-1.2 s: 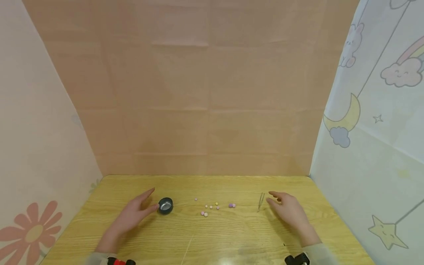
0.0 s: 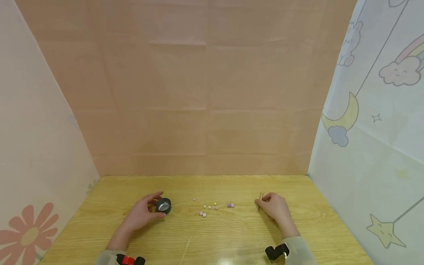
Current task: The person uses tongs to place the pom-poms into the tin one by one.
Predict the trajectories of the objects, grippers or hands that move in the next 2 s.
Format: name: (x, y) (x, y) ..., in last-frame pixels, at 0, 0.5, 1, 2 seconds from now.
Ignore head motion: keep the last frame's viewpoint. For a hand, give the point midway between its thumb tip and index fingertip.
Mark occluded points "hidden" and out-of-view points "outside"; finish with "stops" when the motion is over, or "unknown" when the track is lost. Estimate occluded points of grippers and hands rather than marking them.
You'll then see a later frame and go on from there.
metal tweezer tongs: (260, 201) (261, 199) (260, 198) (251, 200)
right hand: (264, 204) (266, 204) (265, 204) (252, 204)

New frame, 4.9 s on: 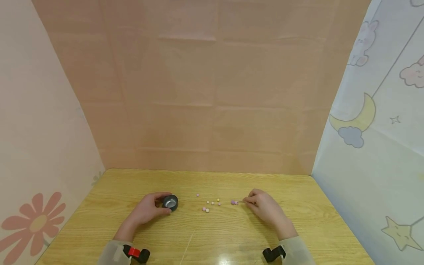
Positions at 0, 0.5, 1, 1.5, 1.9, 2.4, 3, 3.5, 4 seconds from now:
metal tweezer tongs: (244, 200) (244, 199) (239, 196) (224, 196) (207, 199) (187, 199) (184, 202) stops
light pink pom-pom: (236, 202) (235, 200) (230, 195) (213, 194) (196, 197) (176, 200) (175, 206) stops
right hand: (248, 205) (247, 202) (243, 200) (226, 201) (208, 203) (188, 204) (186, 206) stops

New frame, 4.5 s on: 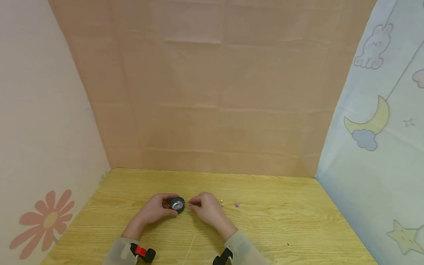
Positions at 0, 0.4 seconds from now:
metal tweezer tongs: (189, 204) (202, 203)
right hand: (191, 208) (203, 208)

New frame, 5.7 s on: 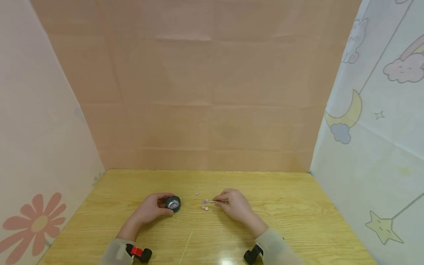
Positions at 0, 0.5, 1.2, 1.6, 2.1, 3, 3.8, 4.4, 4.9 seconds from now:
metal tweezer tongs: (215, 201) (200, 199) (189, 199) (189, 200) (188, 200) (194, 198) (229, 198) stops
large purple pom-pom: (204, 202) (188, 200) (179, 199) (179, 200) (176, 206) (176, 206) (176, 206) hidden hidden
right hand: (216, 205) (201, 203) (190, 202) (190, 204) (191, 204) (198, 201) (231, 202) (234, 204) (233, 205)

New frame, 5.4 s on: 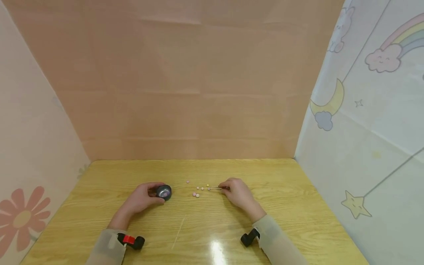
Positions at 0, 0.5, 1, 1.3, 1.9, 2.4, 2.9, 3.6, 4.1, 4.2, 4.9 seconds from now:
metal tweezer tongs: (219, 188) (218, 188) (219, 188) (221, 187) (221, 188) (220, 188) (220, 186) (216, 186) (204, 188) (201, 188) (179, 188)
small lilac pom-pom: (209, 189) (209, 189) (209, 189) (209, 189) (209, 189) (209, 189) (210, 188) (205, 186) (193, 188) (190, 188) (167, 190)
right hand: (222, 192) (221, 192) (222, 192) (223, 190) (224, 191) (224, 192) (224, 190) (217, 190) (206, 191) (203, 192) (180, 191)

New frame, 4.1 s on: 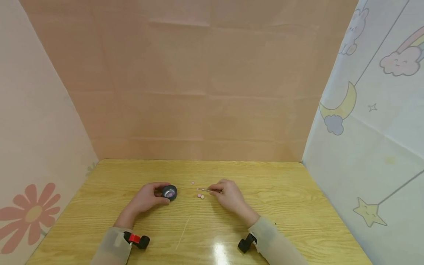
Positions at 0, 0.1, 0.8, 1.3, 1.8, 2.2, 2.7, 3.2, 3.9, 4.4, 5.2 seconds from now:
metal tweezer tongs: (210, 190) (207, 190) (184, 189) (182, 188) (182, 189) (183, 190) (184, 190) (186, 190) (206, 187) (214, 181) (218, 191)
small lilac pom-pom: (199, 189) (196, 189) (173, 190) (172, 190) hidden hidden hidden hidden hidden hidden hidden
right hand: (211, 193) (208, 193) (186, 192) (184, 191) (185, 191) (185, 193) (186, 193) (188, 192) (206, 190) (215, 185) (218, 193)

